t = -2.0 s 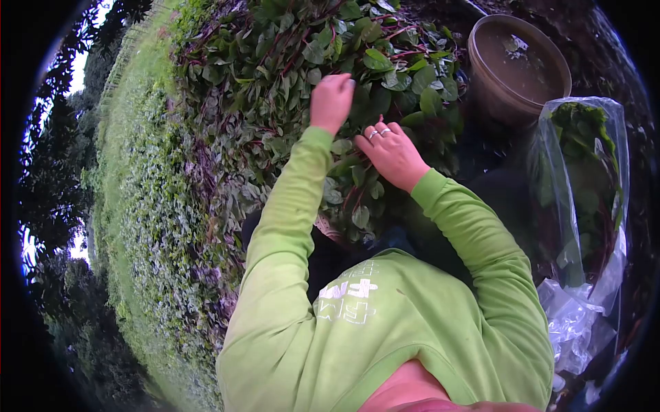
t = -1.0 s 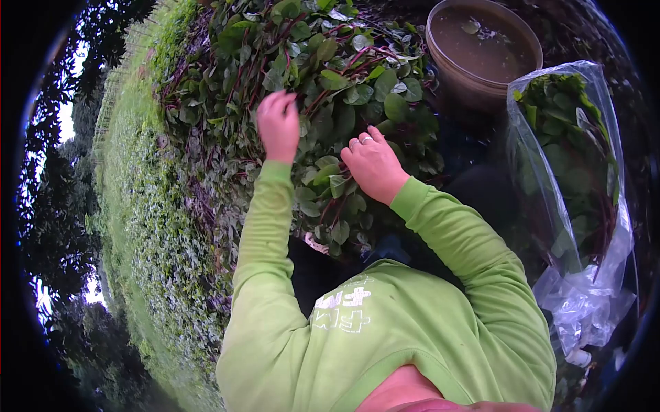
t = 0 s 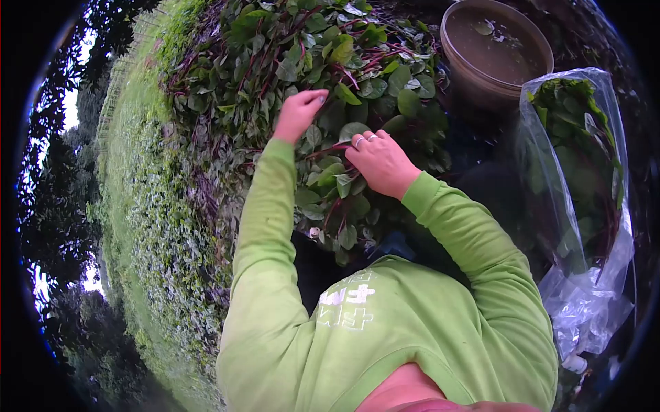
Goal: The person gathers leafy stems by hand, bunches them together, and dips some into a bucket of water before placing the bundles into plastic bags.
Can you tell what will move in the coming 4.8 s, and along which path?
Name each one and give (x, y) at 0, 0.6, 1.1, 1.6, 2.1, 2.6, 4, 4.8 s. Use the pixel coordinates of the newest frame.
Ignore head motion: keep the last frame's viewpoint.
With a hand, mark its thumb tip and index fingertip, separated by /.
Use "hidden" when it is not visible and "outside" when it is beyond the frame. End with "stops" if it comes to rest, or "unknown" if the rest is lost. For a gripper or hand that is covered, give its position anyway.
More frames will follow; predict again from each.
bunch of leafy red stems: (353, 175) (359, 173) (359, 163) (360, 173) (360, 179) (361, 180) (347, 186) (353, 188)
left hand: (322, 101)/(325, 92) (311, 143)/(312, 133) (303, 160)/(313, 153) (342, 70)/(346, 64) (342, 85)/(354, 79) (343, 113)/(345, 96) (249, 147)/(255, 142) (328, 157)/(332, 154)
right hand: (363, 163)/(359, 157) (369, 159)/(369, 154) (368, 148)/(365, 143) (365, 154)/(360, 148) (369, 164)/(365, 158) (370, 162)/(367, 154) (357, 176)/(354, 171) (356, 171)/(354, 165)

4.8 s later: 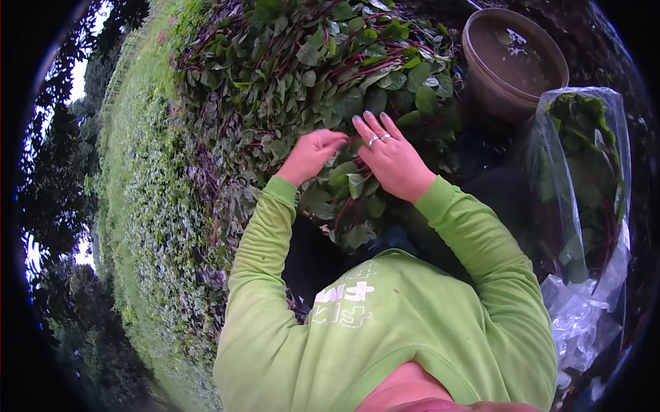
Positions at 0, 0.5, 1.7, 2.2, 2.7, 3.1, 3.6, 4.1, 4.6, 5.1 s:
bunch of leafy red stems: (366, 175) (374, 167) (375, 150) (374, 155) (380, 150) (375, 151) (373, 157) (380, 143) stops
left hand: (343, 142)/(347, 140) (365, 74)/(365, 68) (333, 79)/(339, 70) (368, 75)/(376, 60) (370, 88)/(374, 77) (383, 157)/(375, 112) (374, 164)/(370, 136) (368, 71)/(364, 53) (363, 79)/(362, 57) (358, 97)/(359, 87)
right hand: (371, 158)/(370, 152) (386, 153)/(370, 141) (392, 131)/(388, 125) (388, 137)/(386, 131) (388, 129)/(390, 124) (388, 135)/(382, 121) (381, 160)/(374, 124) (394, 137)/(391, 132) (395, 141)/(389, 133) (384, 133)/(384, 125)

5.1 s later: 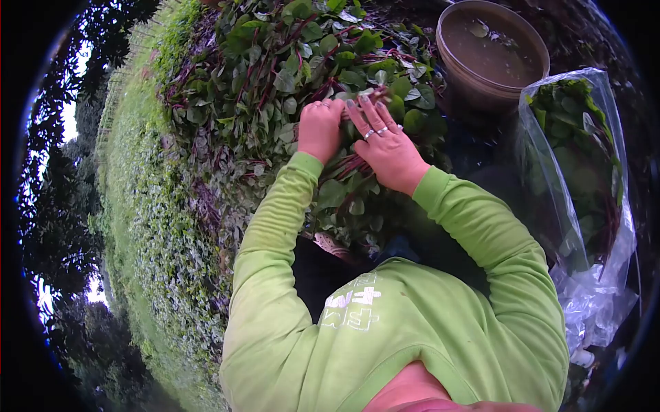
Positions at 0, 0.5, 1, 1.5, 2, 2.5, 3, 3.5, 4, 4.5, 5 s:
bunch of leafy red stems: (361, 168) (355, 178) (355, 180) (360, 175) (359, 175) (359, 187) (352, 189) (357, 179) (361, 180) (352, 180) outside
left hand: (338, 119)/(338, 109) (321, 143)/(334, 113) (316, 92)/(315, 80) (333, 113)/(344, 117) (336, 118)/(346, 134) (369, 159)/(383, 149) (306, 116)/(312, 107) (333, 155)/(339, 149) (383, 136)/(379, 106) (191, 147)/(200, 143) (217, 183)/(204, 177)
right hand: (368, 154)/(366, 146) (367, 173)/(364, 170) (368, 173)/(344, 158) (370, 163)/(351, 144) (366, 172)/(352, 157) (359, 189)/(341, 180) (361, 180)/(341, 170) (363, 163)/(351, 148) (362, 175)/(351, 163) (369, 169)/(355, 160) unknown

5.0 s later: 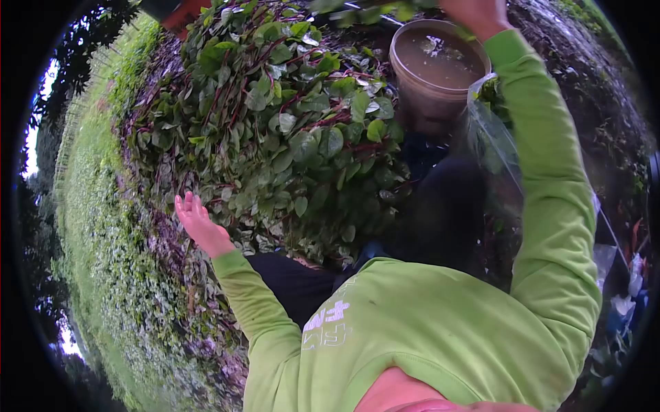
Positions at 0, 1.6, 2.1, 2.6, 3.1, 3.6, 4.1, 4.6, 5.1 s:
bunch of leafy red stems: (387, 8) hidden hidden hidden (526, 103) (541, 166) (527, 134) (538, 151) hidden
clear plastic bag of greens: (495, 134) (495, 134) (495, 134) (502, 142) (507, 148) (535, 169) (526, 138) (532, 157) (534, 159)

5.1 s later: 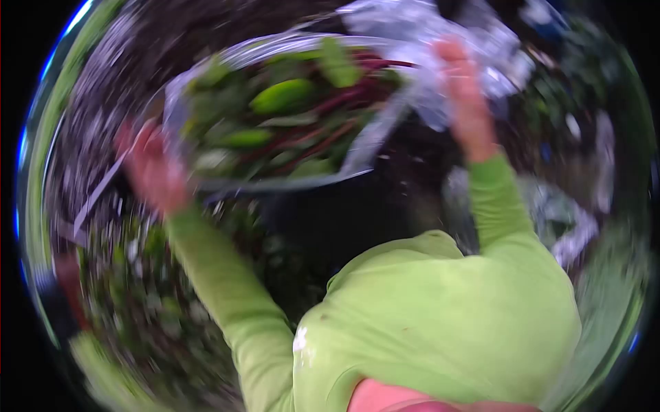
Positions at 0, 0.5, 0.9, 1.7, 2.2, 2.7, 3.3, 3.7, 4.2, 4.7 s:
clear plastic bag of greens: (294, 113) (305, 111) (299, 100) (318, 142) (295, 123) (254, 268) hidden hidden hidden (581, 176)
left hand: (140, 147)/(144, 119) (177, 100)/(184, 96) (157, 104)/(180, 101) (213, 129)/(234, 128) (186, 143)/(197, 132) (79, 351)/(96, 339) unknown
right hand: (436, 63)/(444, 38) (425, 57)/(406, 68) (454, 22)/(431, 46) (394, 60)/(399, 50) (435, 49)/(428, 60) unknown

